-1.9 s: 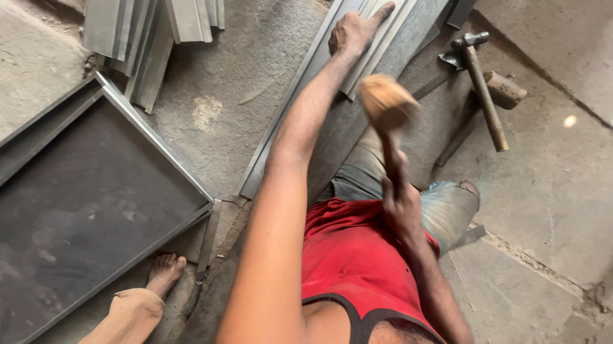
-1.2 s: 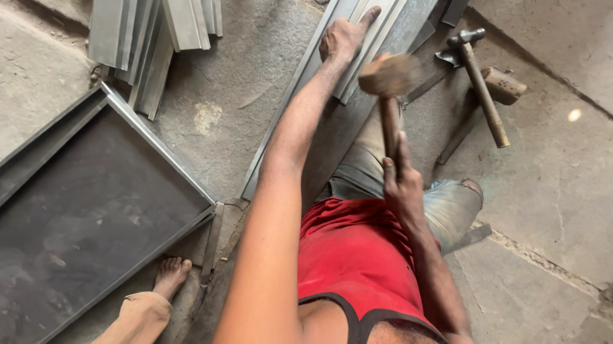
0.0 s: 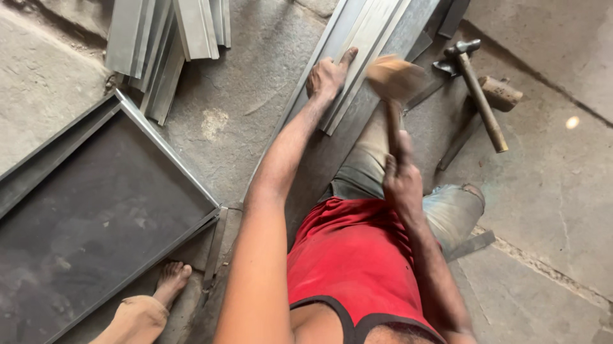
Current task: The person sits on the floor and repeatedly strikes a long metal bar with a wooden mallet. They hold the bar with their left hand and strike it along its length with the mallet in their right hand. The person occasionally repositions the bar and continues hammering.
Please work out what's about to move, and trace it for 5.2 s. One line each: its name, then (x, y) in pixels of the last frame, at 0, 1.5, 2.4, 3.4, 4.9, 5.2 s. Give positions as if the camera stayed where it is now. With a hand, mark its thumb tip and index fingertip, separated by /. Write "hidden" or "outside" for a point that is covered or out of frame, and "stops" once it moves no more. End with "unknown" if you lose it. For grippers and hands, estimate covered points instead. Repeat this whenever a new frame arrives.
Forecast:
light wooden mallet: (395, 82) (458, 83) (418, 75) (443, 73) (443, 68) (450, 57)
long folded sheet-metal bar: (366, 48) (369, 40) (360, 49) (351, 57) (365, 37) (363, 37)
left hand: (357, 52)/(338, 69) (359, 31)/(343, 56) (343, 41)/(337, 67) (329, 69)/(321, 89) (353, 34)/(342, 62) (349, 40)/(337, 66)
right hand: (393, 157)/(414, 132) (414, 170)/(438, 145) (399, 151)/(419, 129) (407, 142)/(435, 126) (409, 133)/(434, 111) (408, 132)/(440, 110)

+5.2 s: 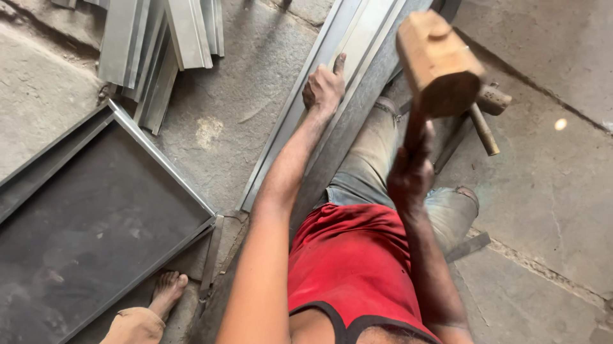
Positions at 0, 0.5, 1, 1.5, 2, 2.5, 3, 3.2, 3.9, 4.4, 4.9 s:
light wooden mallet: (438, 69) (410, 54) (445, 64) (423, 44) (429, 49) (458, 17) (419, 25) (464, 20) (450, 1) outside outside
long folded sheet-metal bar: (356, 53) (348, 64) (348, 72) (342, 84) (342, 85) (341, 82) (341, 82) (338, 85) (344, 80) stops
left hand: (342, 56)/(332, 81) (337, 71)/(323, 91) (332, 82)/(320, 101) (325, 98)/(311, 114) (321, 105)/(308, 122) (318, 110)/(305, 126) (318, 114)/(303, 128) (316, 117)/(302, 135) (315, 125)/(303, 141) (313, 132)/(300, 144) (310, 136)/(294, 147)
right hand: (402, 142)/(432, 120) (398, 145)/(419, 120) (409, 139)/(438, 118) (405, 138)/(426, 115) (406, 128)/(433, 103) (421, 113)/(447, 88) (410, 109)/(434, 83) (423, 100)/(452, 79) (424, 87)/(434, 73) (439, 78)/(458, 58) (424, 73)/(447, 56)

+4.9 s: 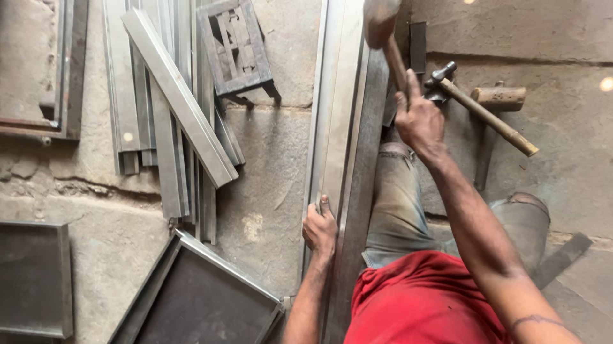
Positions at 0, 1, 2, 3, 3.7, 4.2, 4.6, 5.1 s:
light wooden mallet: (381, 25) (404, 11) outside outside (436, 106) (467, 176) stops
long folded sheet-metal bar: (340, 129) (339, 124) (344, 119) (346, 111) (345, 115) (281, 246) (274, 243) (428, 91)
left hand: (326, 193)/(321, 205) (323, 194)/(320, 206) (327, 198)/(325, 213) (327, 203)/(326, 216) (365, 214)/(324, 206) (290, 236)/(275, 247) outside (407, 288)/(334, 258)
right hand: (404, 96)/(420, 70) (407, 58)/(423, 28) (414, 15)/outside outside (446, 158)/(449, 140) (440, 180)/(468, 156) (399, 200)/(394, 187) (418, 153)/(387, 162)

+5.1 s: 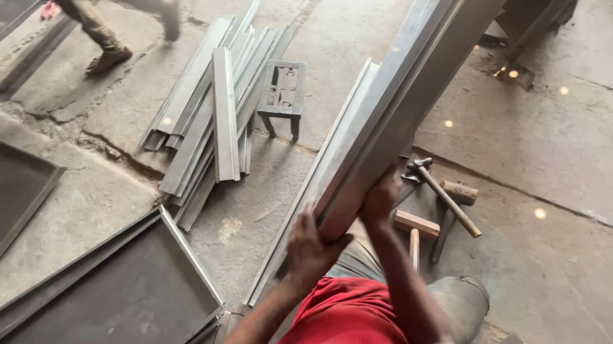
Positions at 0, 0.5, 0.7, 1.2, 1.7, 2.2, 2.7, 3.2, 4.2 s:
light wooden mallet: (416, 227) (416, 227) (416, 227) (428, 199) (347, 181) (362, 184) (344, 182) (362, 176) (355, 175)
long folded sheet-metal bar: (407, 105) (367, 155) (349, 156) (355, 142) (364, 141) (364, 144) (366, 143) (363, 146) (357, 154)
left hand: (355, 238)/(311, 197) (311, 265)/(283, 245) (308, 266)/(280, 250) (321, 201)/(307, 197) (362, 141)/(347, 153) (360, 138)/(349, 153) (358, 140)/(348, 156) (355, 143)/(346, 161) (349, 149)/(341, 170)
right hand: (391, 161)/(369, 166) (334, 222)/(324, 234) (374, 231)/(376, 232) (410, 236)/(421, 228) (357, 238)/(368, 210) (367, 239)/(372, 214) (362, 232)/(367, 205) (366, 226)/(373, 201) (368, 224)/(374, 200)

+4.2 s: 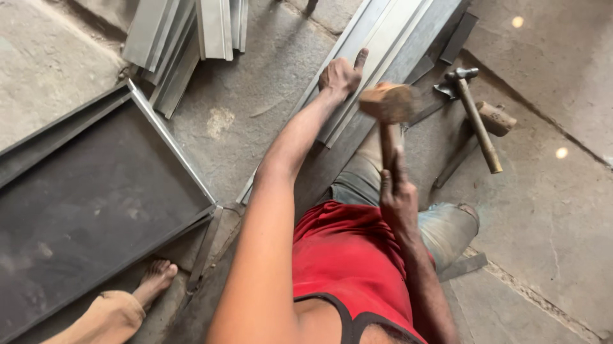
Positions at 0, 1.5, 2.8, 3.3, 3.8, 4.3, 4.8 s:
light wooden mallet: (388, 106) (433, 90) (417, 80) (436, 90) (421, 71) (411, 83) (449, 67)
long folded sheet-metal bar: (377, 55) (372, 65) (381, 37) (373, 48) (372, 55) (365, 64) (364, 67)
left hand: (370, 47)/(350, 73) (353, 73)/(338, 95) (367, 41)/(351, 63) (358, 48)/(348, 75) (356, 58)/(345, 86) (348, 72)/(334, 94) (345, 80)/(331, 103)
right hand: (386, 170)/(403, 144) (405, 158)/(424, 136) (400, 155)/(415, 135) (402, 149)/(429, 125) (401, 150)/(424, 124) (400, 147)/(427, 124) (413, 135)/(442, 112)

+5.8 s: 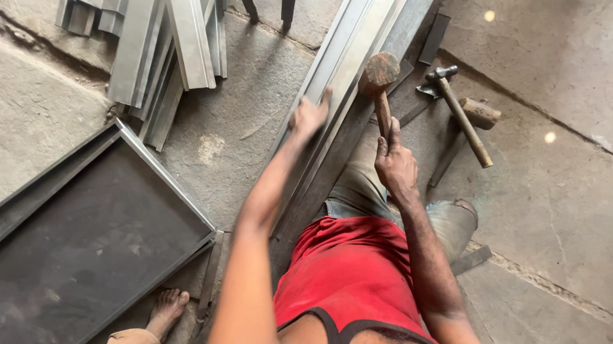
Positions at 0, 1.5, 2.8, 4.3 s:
light wooden mallet: (379, 77) (396, 74) (404, 58) (453, 10)
long folded sheet-metal bar: (341, 81) (337, 84) (331, 96) (335, 96)
left hand: (329, 89)/(304, 99) (327, 101)/(312, 121) (318, 118)/(305, 136) (317, 121)/(302, 138)
right hand: (380, 140)/(397, 116) (390, 138)/(411, 114) (402, 122)/(410, 107) (426, 89)/(446, 67)

